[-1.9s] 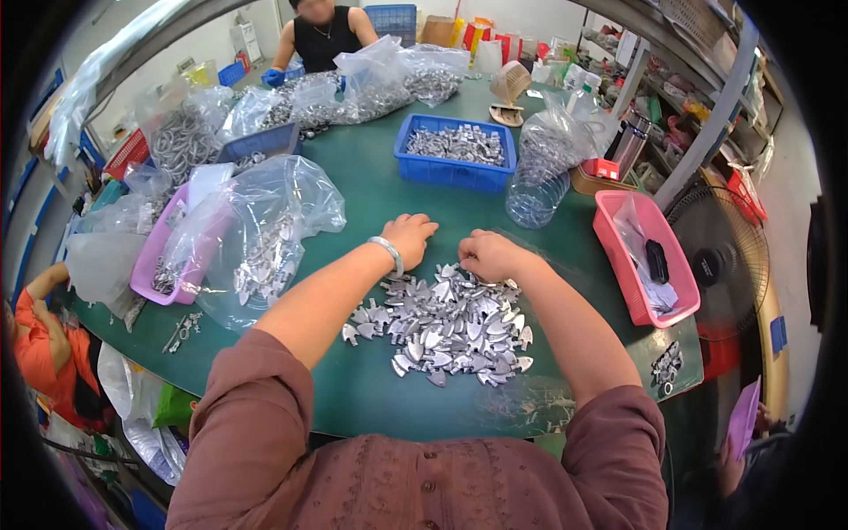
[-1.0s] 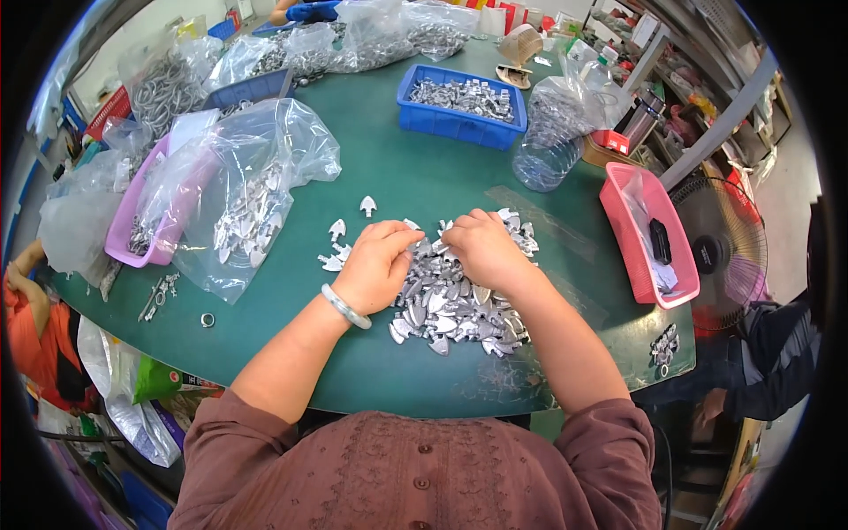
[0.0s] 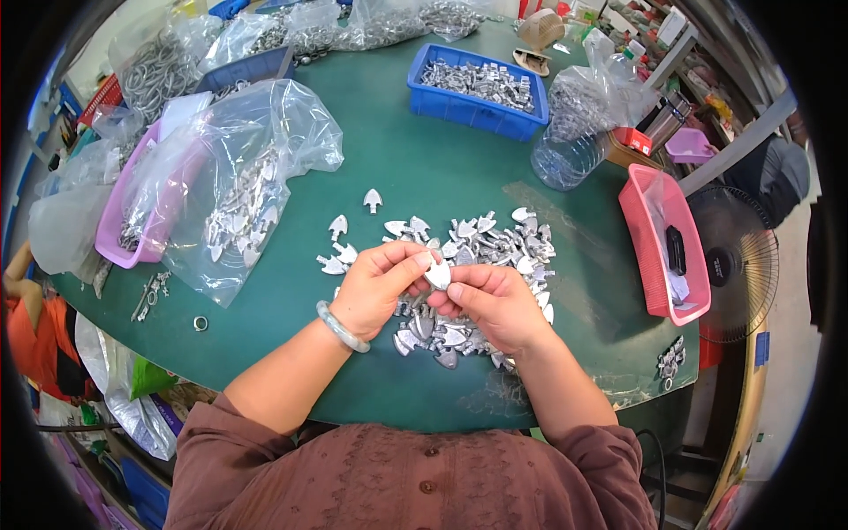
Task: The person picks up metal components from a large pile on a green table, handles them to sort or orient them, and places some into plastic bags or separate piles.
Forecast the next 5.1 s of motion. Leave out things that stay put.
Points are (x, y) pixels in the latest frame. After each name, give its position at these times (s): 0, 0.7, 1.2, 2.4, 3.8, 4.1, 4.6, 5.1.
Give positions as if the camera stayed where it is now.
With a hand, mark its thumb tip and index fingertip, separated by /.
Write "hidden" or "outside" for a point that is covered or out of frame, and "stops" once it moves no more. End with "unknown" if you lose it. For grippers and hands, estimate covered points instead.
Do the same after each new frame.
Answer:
arrow-shaped metal piece: (437, 273) (432, 261) (403, 260) hidden hidden hidden hidden hidden
arrow-shaped metal piece: hidden hidden hidden (440, 263) (424, 269) (401, 281) hidden hidden
arrow-shaped metal piece: hidden hidden hidden hidden hidden hidden (452, 249) (442, 278)
left hand: (425, 255)/(438, 258) (434, 273)/(445, 245) (403, 254)/(420, 236) (420, 265)/(432, 255) (416, 256)/(434, 257) (407, 252)/(425, 250) (411, 255)/(426, 258) (426, 275)/(434, 266)
right hand: (452, 287)/(434, 278) (451, 286)/(446, 269) (494, 238)/(489, 220) (456, 277)/(454, 270) (449, 287)/(440, 271) (488, 225)/(479, 213) (467, 252)/(466, 244) (459, 273)/(453, 265)

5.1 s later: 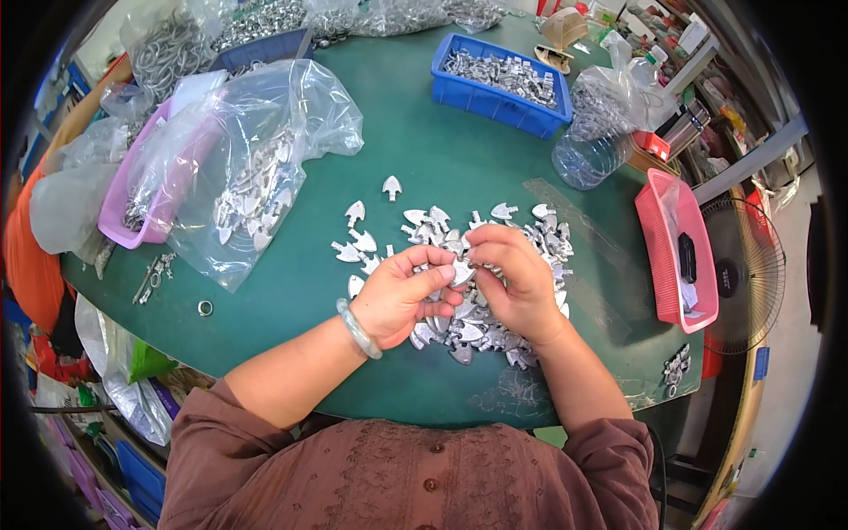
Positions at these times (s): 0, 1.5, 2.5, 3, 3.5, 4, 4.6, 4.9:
arrow-shaped metal piece: hidden hidden (463, 279) (423, 241) hidden hidden hidden hidden
handful of metal pieces: (428, 282) (409, 268) (434, 292) (415, 250) (402, 264) (418, 273) (413, 271) (392, 248)
left hand: (446, 268)/(454, 259) (417, 244)/(424, 237) (444, 266)/(457, 266) (416, 242)/(425, 226) (415, 232)/(418, 228) (428, 240)/(438, 236) (422, 239)/(437, 234) (379, 211)/(405, 212)
right hand: (480, 268)/(476, 259) (471, 269)/(474, 265) (484, 272)/(477, 262) (486, 251)/(475, 232) (466, 247)/(461, 239) (458, 271)/(464, 246) (482, 257)/(476, 242) (466, 268)/(452, 257)

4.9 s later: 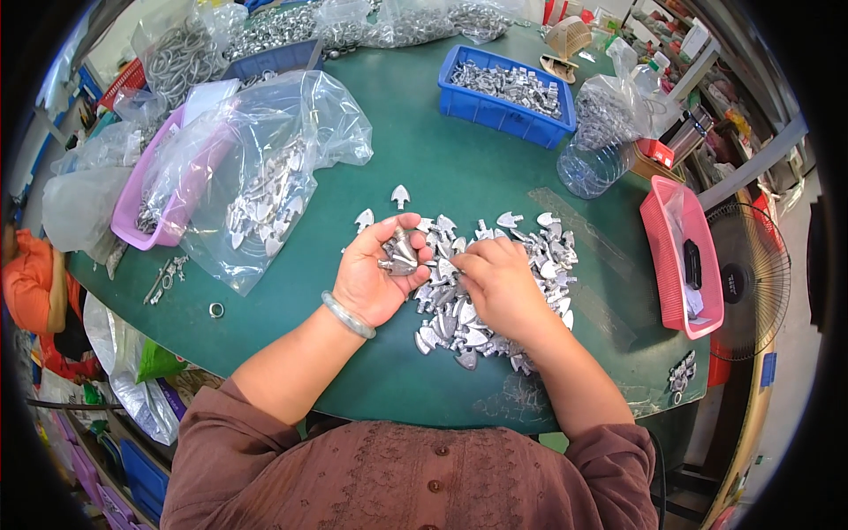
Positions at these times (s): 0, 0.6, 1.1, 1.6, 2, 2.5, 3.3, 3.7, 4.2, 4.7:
arrow-shaped metal piece: hidden hidden (458, 270) (453, 272) (441, 267) (416, 265) hidden hidden hidden hidden
arrow-shaped metal piece: hidden hidden hidden hidden hidden hidden (450, 263) (442, 268) (415, 258) hidden
handful of metal pieces: (400, 254) (406, 270) (425, 288) (427, 290) (426, 279) (412, 268) (420, 276) (424, 276) (409, 259) (426, 288)
left hand: (388, 219)/(413, 220) (416, 242)/(420, 231) (444, 262)/(447, 257) (441, 265)/(445, 260) (426, 250)/(442, 248) (419, 239)/(424, 234) (431, 247)/(437, 247) (428, 246)/(440, 244) (413, 235)/(416, 218) (438, 260)/(442, 261)
right hand: (471, 275)/(458, 264) (468, 288)/(458, 282) (470, 264)/(463, 257) (465, 270)/(456, 259) (474, 267)/(461, 253) (465, 291)/(460, 288) (466, 278)/(468, 253) (467, 277)/(468, 241) (454, 304)/(447, 293) (476, 261)/(478, 261)

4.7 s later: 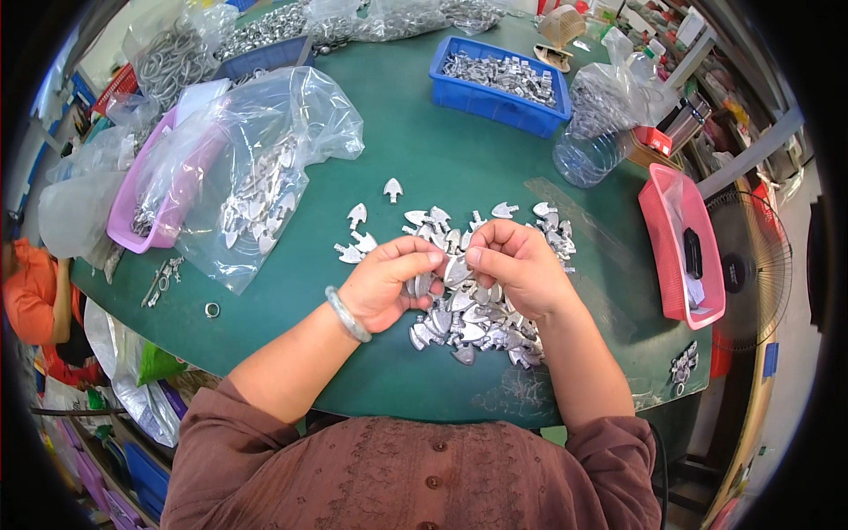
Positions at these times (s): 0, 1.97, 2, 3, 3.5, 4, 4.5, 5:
arrow-shaped metal piece: (392, 188) (392, 188) (392, 188) (392, 188) (392, 188) (401, 199) (452, 244) (461, 263)
handful of metal pieces: (420, 282) (195, 232) (201, 225) hidden hidden hidden hidden hidden
left hand: (432, 254)/(435, 255) (184, 211)/(186, 209) (194, 204)/(196, 202) (337, 270)/(338, 228) (381, 223)/(394, 211) (387, 205)/(394, 198) (437, 241)/(450, 244) (447, 264)/(458, 253)

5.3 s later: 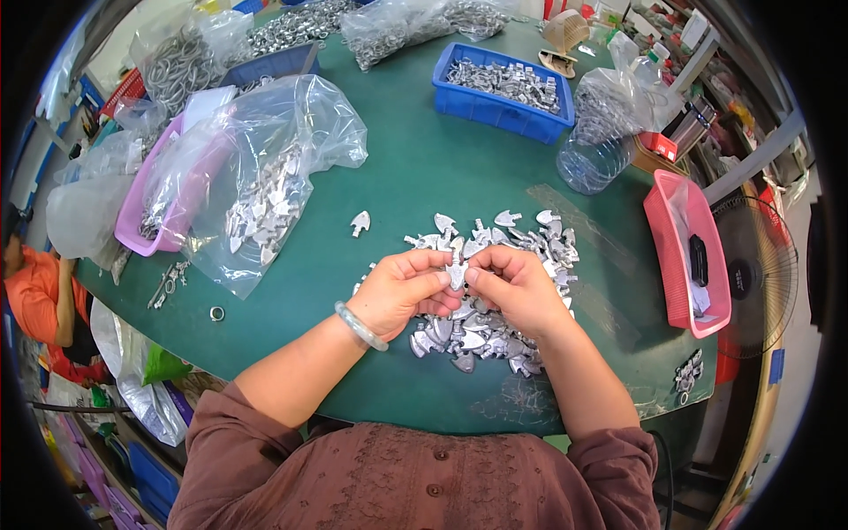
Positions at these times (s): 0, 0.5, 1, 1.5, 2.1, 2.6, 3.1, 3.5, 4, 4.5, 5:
arrow-shaped metal piece: (456, 274) (425, 274) hidden hidden hidden hidden hidden hidden hidden hidden hidden
arrow-shaped metal piece: hidden (470, 282) (465, 273) (461, 283) (407, 249) hidden hidden hidden hidden hidden hidden
arrow-shaped metal piece: hidden hidden hidden hidden hidden (460, 264) (457, 280) (446, 279) (413, 269) hidden hidden
handful of metal pieces: hidden hidden hidden hidden (405, 253) (393, 261) (408, 281) (422, 298) (412, 274) (406, 287) (416, 310)
left hand: (445, 273)/(455, 264) (439, 261)/(446, 265) (441, 273)/(445, 271) (447, 282)/(451, 275) (414, 247)/(425, 222) (417, 248)/(430, 247) (440, 277)/(452, 279) (431, 270)/(450, 270) (418, 251)/(431, 247) (423, 255)/(435, 253) (436, 270)/(449, 278)
right hand: (470, 273)/(467, 278) (485, 296)/(461, 249) (484, 277)/(476, 260) (475, 289)/(464, 259) (475, 280)/(473, 271) (486, 275)/(485, 266) (481, 283)/(476, 273) (475, 290)/(469, 277) (482, 274)/(479, 259) (489, 278)/(484, 275) (478, 283)/(473, 264)

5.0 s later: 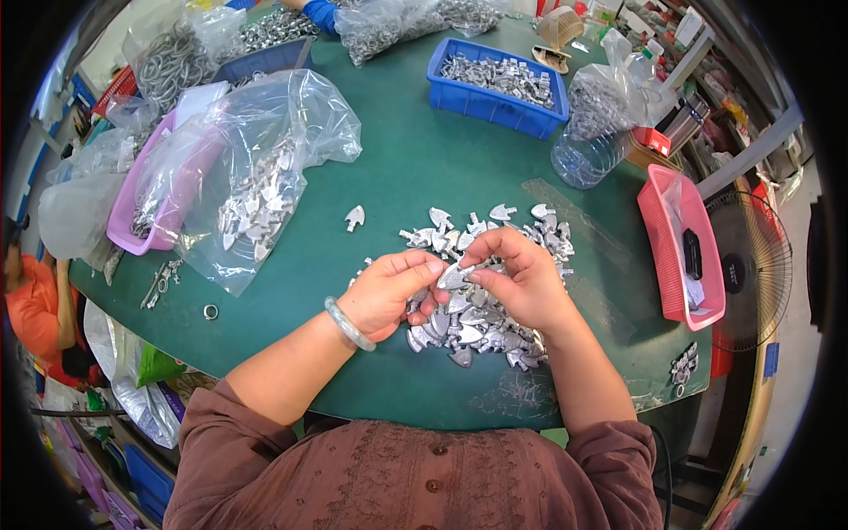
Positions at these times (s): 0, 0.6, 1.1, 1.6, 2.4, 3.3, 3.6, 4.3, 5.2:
arrow-shaped metal piece: (453, 276) (437, 264) hidden hidden hidden hidden hidden hidden hidden
arrow-shaped metal piece: hidden hidden hidden hidden (445, 263) (379, 252) hidden hidden hidden
arrow-shaped metal piece: hidden hidden hidden hidden hidden hidden (434, 234) (442, 263) (410, 246)
handful of metal pieces: (413, 305) (421, 286) (396, 269) (407, 284) (419, 291) (378, 253) (394, 271) (409, 286) (401, 270)
left hand: (434, 264)/(447, 272) (430, 256)/(443, 267) (408, 245)/(419, 229) (429, 254)/(437, 249) (431, 260)/(441, 264) (381, 222)/(386, 211) (408, 236)/(411, 230) (426, 249)/(429, 254) (401, 233)/(418, 238)
right hand: (476, 276)/(471, 257) (500, 249)/(491, 235) (490, 274)/(486, 261) (483, 269)/(483, 263) (468, 271)/(460, 255) (460, 249)/(463, 237) (451, 247)/(457, 241) (457, 251)/(454, 250) (465, 246)/(460, 237)

